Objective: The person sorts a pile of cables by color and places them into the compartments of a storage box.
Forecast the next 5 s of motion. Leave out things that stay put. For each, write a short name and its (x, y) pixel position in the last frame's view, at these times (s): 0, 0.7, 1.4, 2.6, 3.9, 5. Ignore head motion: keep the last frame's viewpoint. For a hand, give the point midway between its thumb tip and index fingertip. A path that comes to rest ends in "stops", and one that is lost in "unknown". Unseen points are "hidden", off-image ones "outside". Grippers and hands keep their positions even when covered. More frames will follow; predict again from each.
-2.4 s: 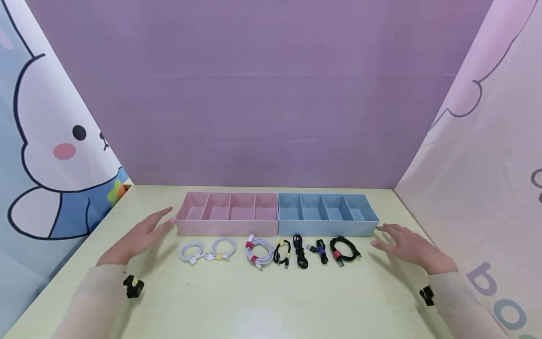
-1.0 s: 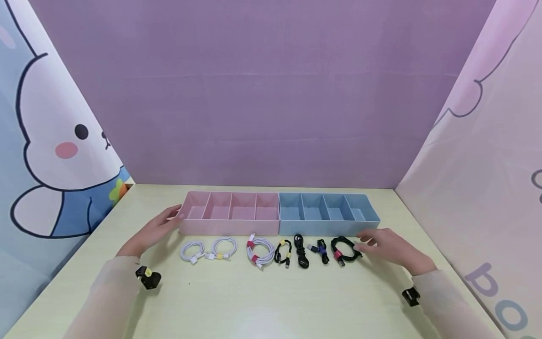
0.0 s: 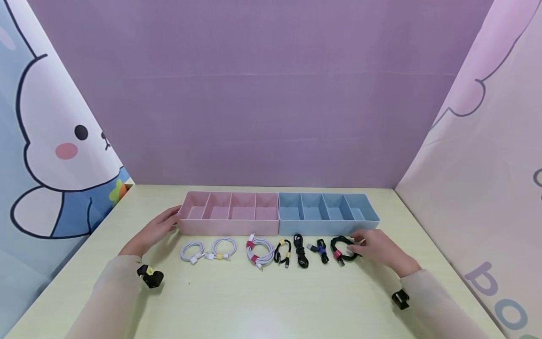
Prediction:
black coiled cable with red tie: (344, 250) (344, 249) (344, 249) (345, 247) (341, 236) (331, 225)
right hand: (347, 245) (347, 245) (348, 246) (350, 241) (345, 230) (335, 219)

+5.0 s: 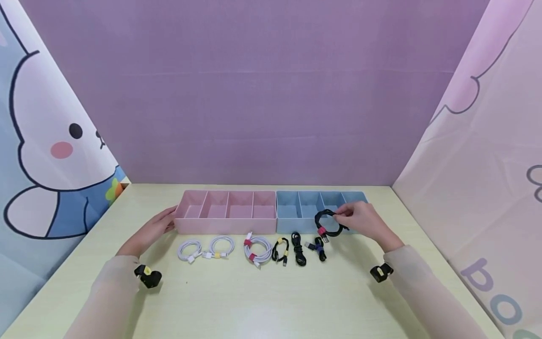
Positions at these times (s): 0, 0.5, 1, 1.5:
black coiled cable with red tie: (329, 223) (323, 219) (317, 215) (310, 211)
right hand: (333, 217) (327, 213) (321, 209) (314, 205)

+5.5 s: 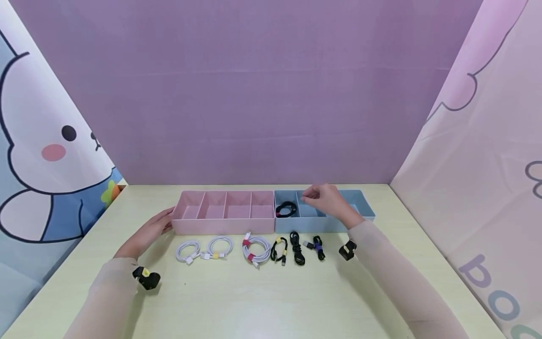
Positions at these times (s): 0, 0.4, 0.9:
right hand: (300, 198) (302, 202) (307, 206)

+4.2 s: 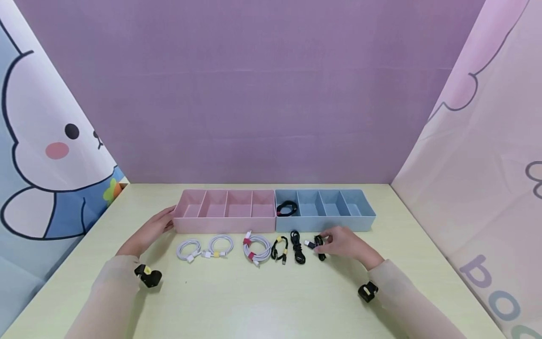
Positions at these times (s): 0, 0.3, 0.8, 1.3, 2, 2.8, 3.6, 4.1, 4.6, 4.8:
black cable with blue tie: (318, 247) (318, 247) (319, 247) (318, 245) (318, 241) (316, 233) (308, 221) (304, 213) (300, 208) (299, 205)
right hand: (316, 244) (316, 244) (316, 246) (316, 246) (316, 240) (314, 232) (306, 219) (302, 213) (299, 206) (297, 204)

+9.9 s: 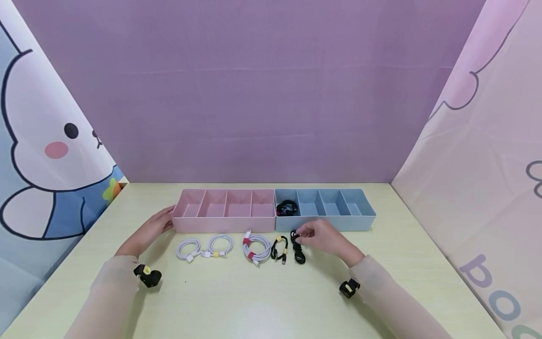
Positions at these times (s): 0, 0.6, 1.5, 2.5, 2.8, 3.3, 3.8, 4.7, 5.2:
plain black bundled cable: (297, 247) (297, 247) (298, 246) (299, 241) (300, 238) (300, 233) (298, 226) (298, 212) (296, 207)
right hand: (294, 239) (296, 244) (299, 248) (295, 240) (295, 238) (295, 233) (294, 224) (294, 210) (292, 204)

